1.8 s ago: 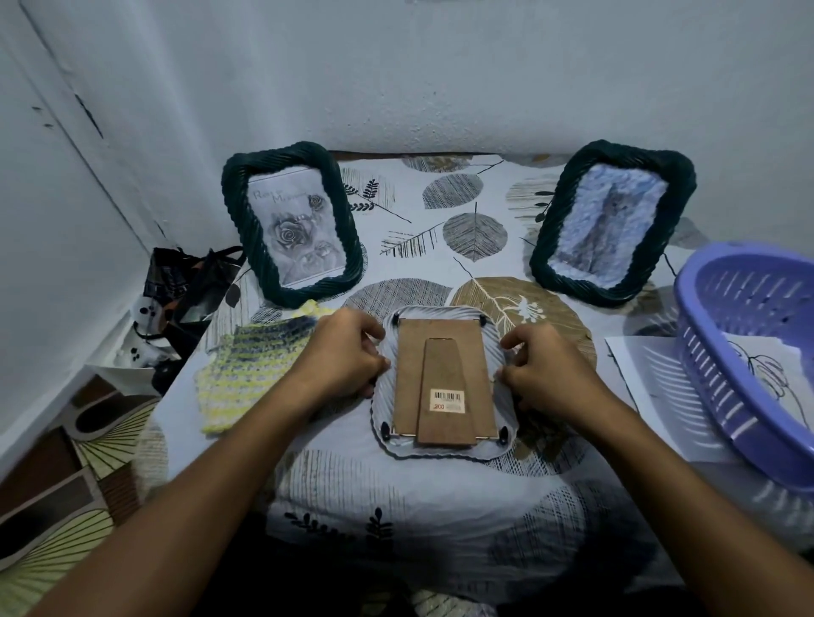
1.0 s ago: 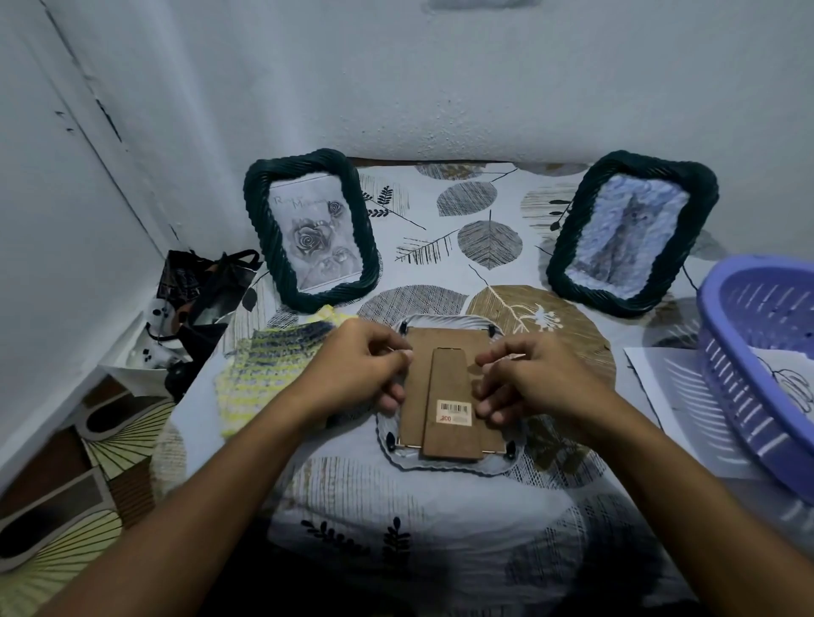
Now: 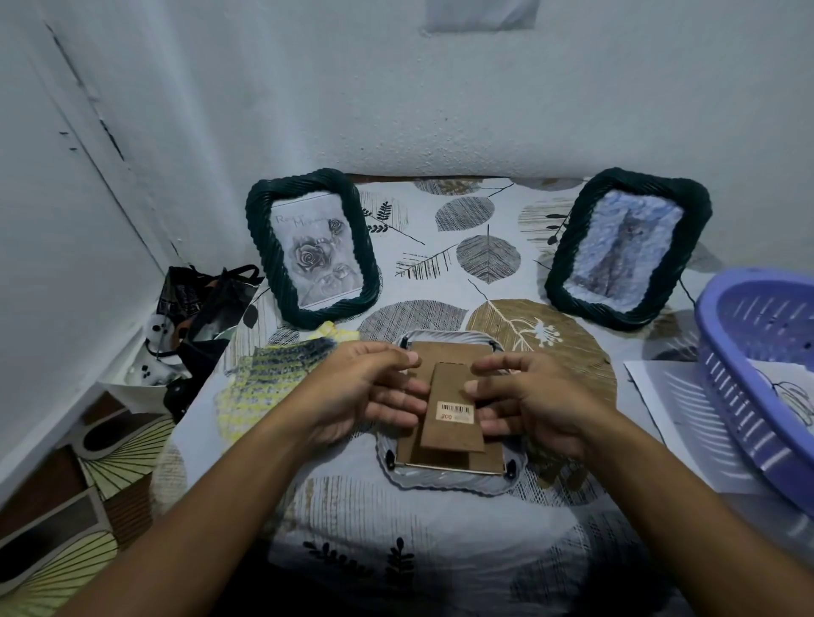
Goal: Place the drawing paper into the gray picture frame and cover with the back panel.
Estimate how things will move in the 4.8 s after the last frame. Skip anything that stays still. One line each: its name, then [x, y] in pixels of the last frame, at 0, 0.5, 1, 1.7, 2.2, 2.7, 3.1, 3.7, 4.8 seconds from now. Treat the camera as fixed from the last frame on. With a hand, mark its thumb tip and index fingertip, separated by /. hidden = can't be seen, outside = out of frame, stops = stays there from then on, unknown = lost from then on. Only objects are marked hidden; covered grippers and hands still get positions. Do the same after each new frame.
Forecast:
brown cardboard back panel with stand: [452, 406] [461, 396] [468, 386] [563, 396] [578, 409] [572, 410] [571, 412] [592, 433] [592, 433]
plain white paper sheet: hidden [457, 406] [457, 406] [457, 406] [457, 406] [457, 406] [457, 406] [455, 405] [474, 372]
left hand: [417, 361]/[423, 365] [406, 356]/[408, 353] [432, 355]/[435, 345] [438, 361]/[443, 364] [437, 366]/[441, 366] [439, 366]/[440, 368] [440, 367]/[441, 368] [447, 439]/[432, 383] [437, 377]/[422, 333]
right hand: [463, 396]/[467, 370] [478, 387]/[465, 366] [509, 371]/[479, 352] [594, 370]/[563, 352] [595, 397]/[581, 373] [588, 404]/[578, 374] [579, 399]/[568, 374] [501, 394]/[498, 397] [499, 350]/[498, 356]

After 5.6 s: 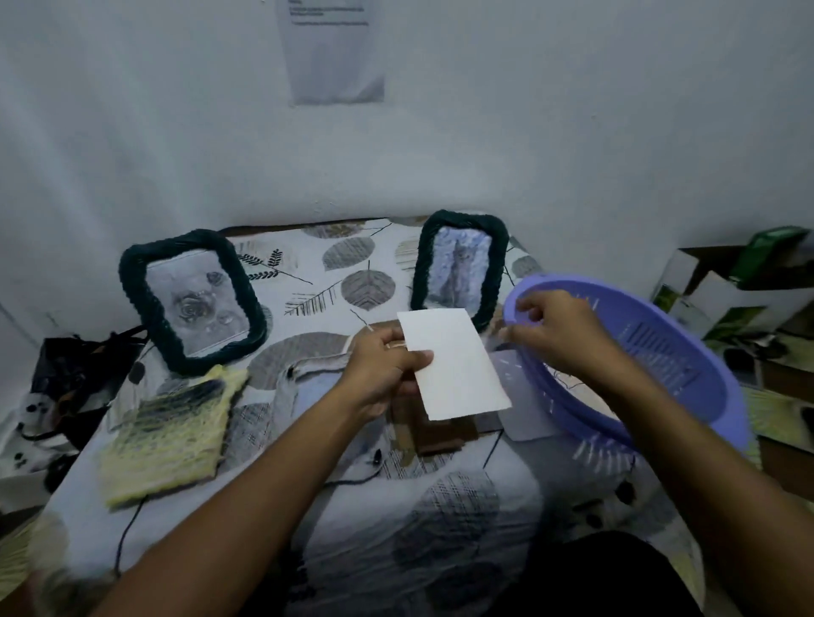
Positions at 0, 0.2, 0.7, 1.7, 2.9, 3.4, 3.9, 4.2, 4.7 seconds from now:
plain white paper sheet: [453, 363] [463, 376] [523, 386] [517, 396] stops
leaf drawing paper: [579, 388] [579, 388] [579, 388] [579, 388] [582, 368] [545, 339] [359, 339] [328, 383] [341, 407]
purple plastic basket: [630, 363] [620, 363] [623, 358] [617, 368] [605, 367] [594, 350] stops
left hand: [429, 358]/[423, 338] [447, 370]/[439, 352] [513, 380]/[501, 369] [496, 353]/[475, 349] [542, 356]/[514, 344] [527, 281]/[539, 295] [333, 326]/[349, 310] [292, 372]/[307, 355] [303, 416]/[304, 365]
right hand: [499, 330]/[515, 318] [509, 361]/[522, 360] [529, 342]/[550, 344] [521, 326]/[526, 326] [612, 369]/[622, 367] [532, 307]/[545, 311] [355, 320]/[360, 325] [344, 363]/[353, 331] [349, 383]/[356, 352]

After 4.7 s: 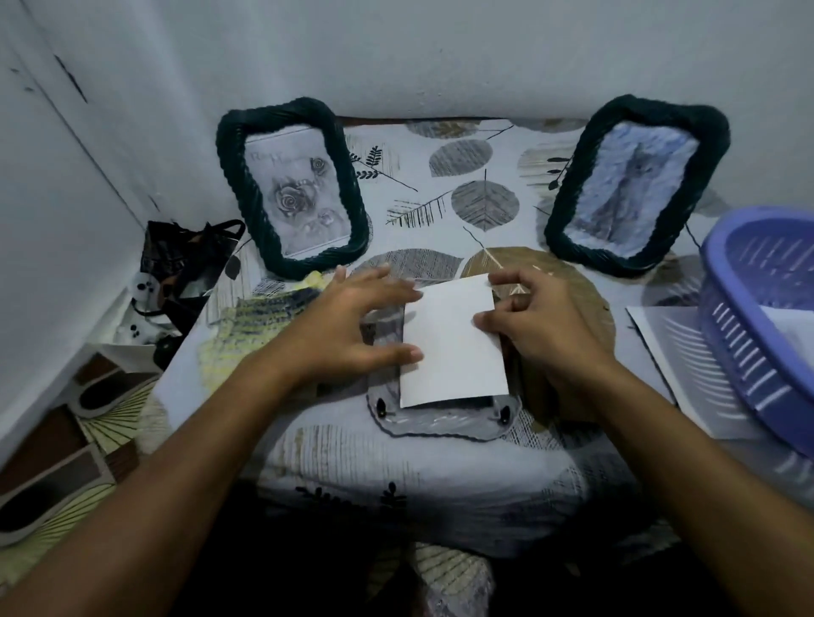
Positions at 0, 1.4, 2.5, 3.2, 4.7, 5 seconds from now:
left hand: [423, 351]/[421, 287] [414, 389]/[415, 317] [409, 402]/[413, 313] [406, 403]/[416, 308] [409, 400]/[418, 309] [462, 386]/[458, 322]
right hand: [472, 318]/[483, 281] [456, 386]/[453, 316] [464, 404]/[452, 320] [468, 405]/[452, 320] [468, 403]/[455, 317] [479, 364]/[475, 301]

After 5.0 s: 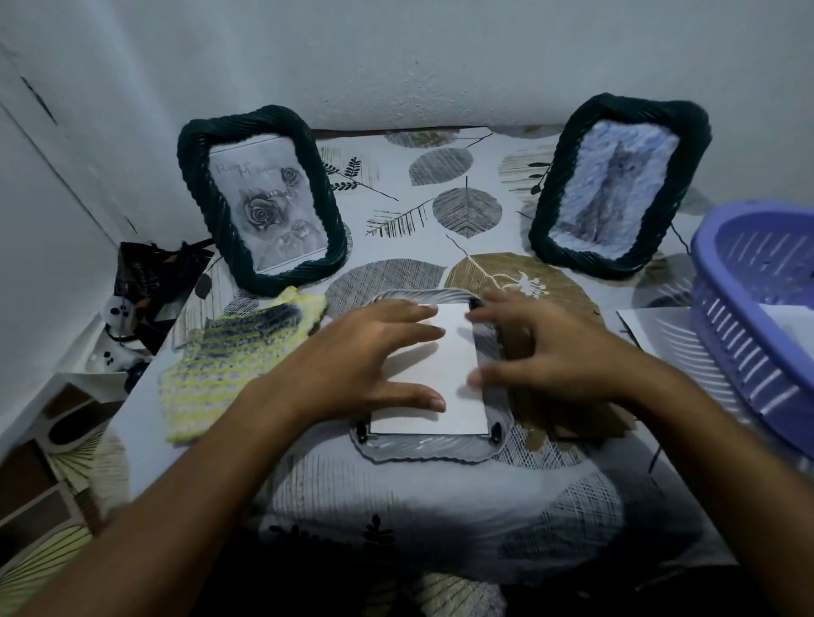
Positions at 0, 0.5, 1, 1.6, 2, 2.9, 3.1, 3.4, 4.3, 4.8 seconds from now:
brown cardboard back panel with stand: [566, 410] [565, 369] [573, 365] [588, 340] [586, 297] [428, 354] [426, 357] [424, 356] [427, 357] [424, 365]
leaf drawing paper: [435, 369] [446, 367] [447, 369] [441, 368] [414, 419] stops
left hand: [446, 404]/[441, 334] [470, 419]/[472, 352] [471, 420]/[473, 354] [467, 423]/[470, 352] [481, 329]/[472, 276] [394, 343]/[383, 323] [393, 345]/[381, 323] [394, 343]/[381, 323] [394, 346]/[382, 328] [394, 351]/[383, 326]
right hand: [464, 378]/[458, 311] [543, 354]/[574, 352] [539, 356]/[580, 357] [592, 319]/[587, 325] [612, 271]/[588, 280] [436, 348]/[457, 312] [432, 348]/[456, 316] [432, 346]/[455, 315] [430, 350]/[454, 323] [427, 357]/[462, 340]

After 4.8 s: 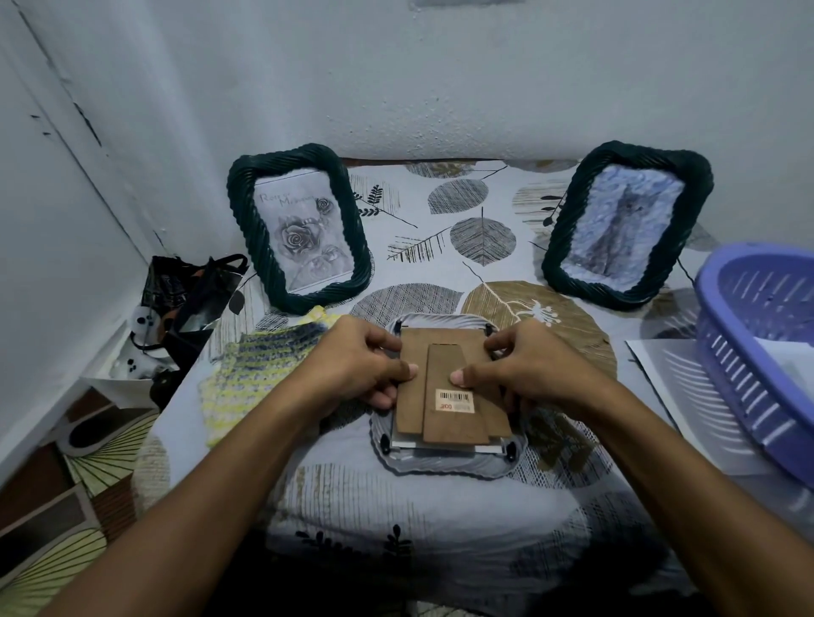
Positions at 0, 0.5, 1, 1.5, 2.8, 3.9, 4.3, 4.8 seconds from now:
left hand: [416, 370]/[405, 346] [414, 375]/[398, 345] [421, 374]/[403, 359] [438, 385]/[424, 341] [400, 433]/[406, 368] [406, 425]/[410, 374] [411, 425]/[414, 354] [404, 419]/[413, 357]
right hand: [448, 378]/[479, 363] [446, 386]/[476, 367] [441, 392]/[475, 369] [455, 379]/[473, 329] [479, 438]/[466, 351] stops

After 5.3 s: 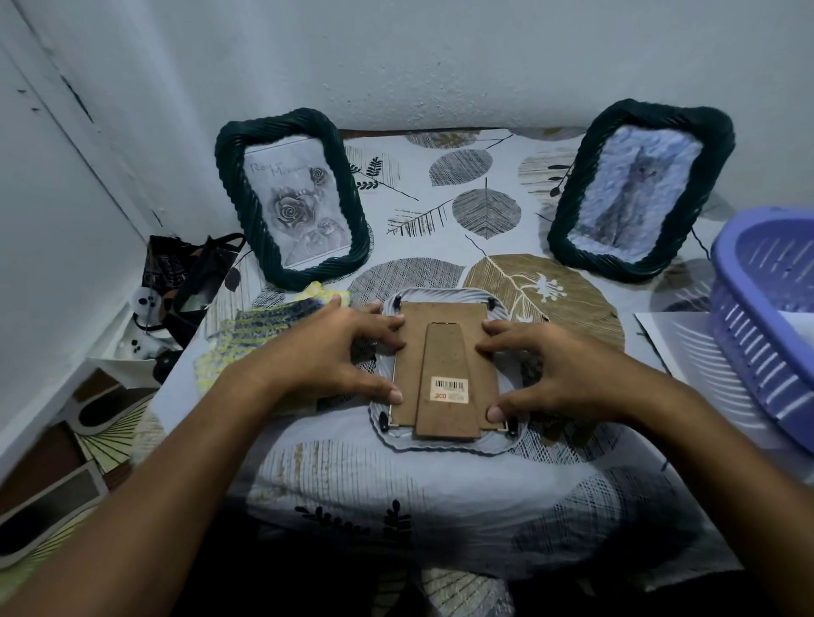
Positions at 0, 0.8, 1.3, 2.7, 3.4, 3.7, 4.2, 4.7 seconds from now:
left hand: [405, 397]/[411, 334] [398, 305]/[405, 291] [397, 305]/[404, 293] [401, 300]/[402, 295] [402, 298]/[404, 295] [405, 311]/[405, 294] [414, 464]/[383, 418] [421, 443]/[387, 406]
right hand: [485, 413]/[469, 329] [497, 304]/[484, 294] [492, 307]/[482, 295] [489, 301]/[482, 298] [492, 301]/[479, 298] [503, 311]/[489, 300] [501, 451]/[511, 413] [485, 440]/[513, 401]

